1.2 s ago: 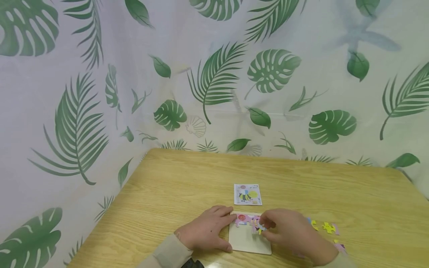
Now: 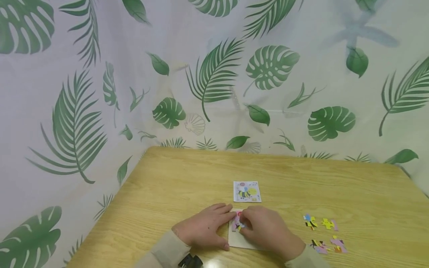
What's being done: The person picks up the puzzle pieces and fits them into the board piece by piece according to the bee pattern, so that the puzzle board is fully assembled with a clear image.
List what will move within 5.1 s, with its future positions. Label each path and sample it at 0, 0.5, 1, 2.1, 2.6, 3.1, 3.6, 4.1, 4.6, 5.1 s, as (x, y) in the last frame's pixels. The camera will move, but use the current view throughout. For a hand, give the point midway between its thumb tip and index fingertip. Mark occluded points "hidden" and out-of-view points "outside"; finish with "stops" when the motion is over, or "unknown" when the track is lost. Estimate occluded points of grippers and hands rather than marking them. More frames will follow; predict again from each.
right hand: (245, 220) (245, 220) (246, 221) (245, 222) (245, 221) (249, 226) (276, 217) (299, 207) (306, 214) (305, 214)

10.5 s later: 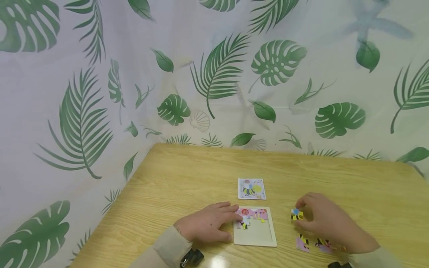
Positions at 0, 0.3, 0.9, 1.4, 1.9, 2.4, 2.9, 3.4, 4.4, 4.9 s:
puzzle piece with blue wing and bee stripes: (297, 214) (283, 217) (260, 221) (252, 224) stops
right hand: (294, 210) (281, 212) (261, 216) (256, 218) (255, 219) (256, 216) (256, 217) stops

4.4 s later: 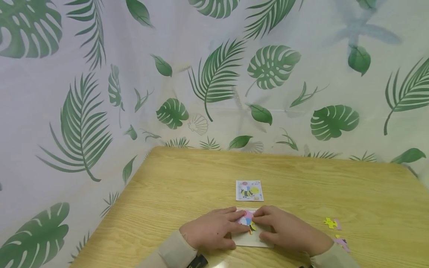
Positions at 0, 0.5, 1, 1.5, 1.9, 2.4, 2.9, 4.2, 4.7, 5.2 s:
puzzle piece with yellow bee head: (332, 223) (332, 223) (332, 223) (332, 223) (332, 223) (332, 223) (331, 223) (327, 222) (309, 222) (291, 222)
right hand: (258, 219) (257, 220) (263, 215) (284, 212) (300, 208) (322, 210) (326, 215) (326, 213) (310, 211) (293, 210)

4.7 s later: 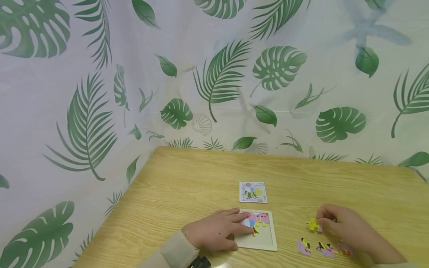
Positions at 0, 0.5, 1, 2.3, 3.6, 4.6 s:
puzzle piece with yellow bee head: (314, 225) (296, 225) (281, 227) (263, 227) stops
right hand: (315, 214) (298, 213) (284, 215) (268, 215) (269, 215) (277, 215)

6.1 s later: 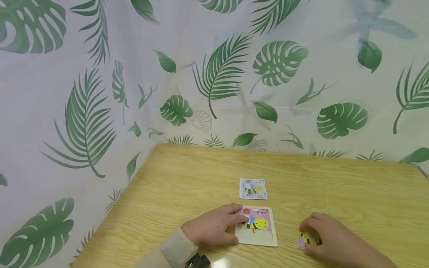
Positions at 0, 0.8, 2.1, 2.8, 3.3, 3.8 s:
pink corner puzzle piece with striped bee tail: (304, 240) (298, 238) (256, 231) (243, 231) stops
right hand: (300, 233) (296, 232) (261, 226) (250, 225) stops

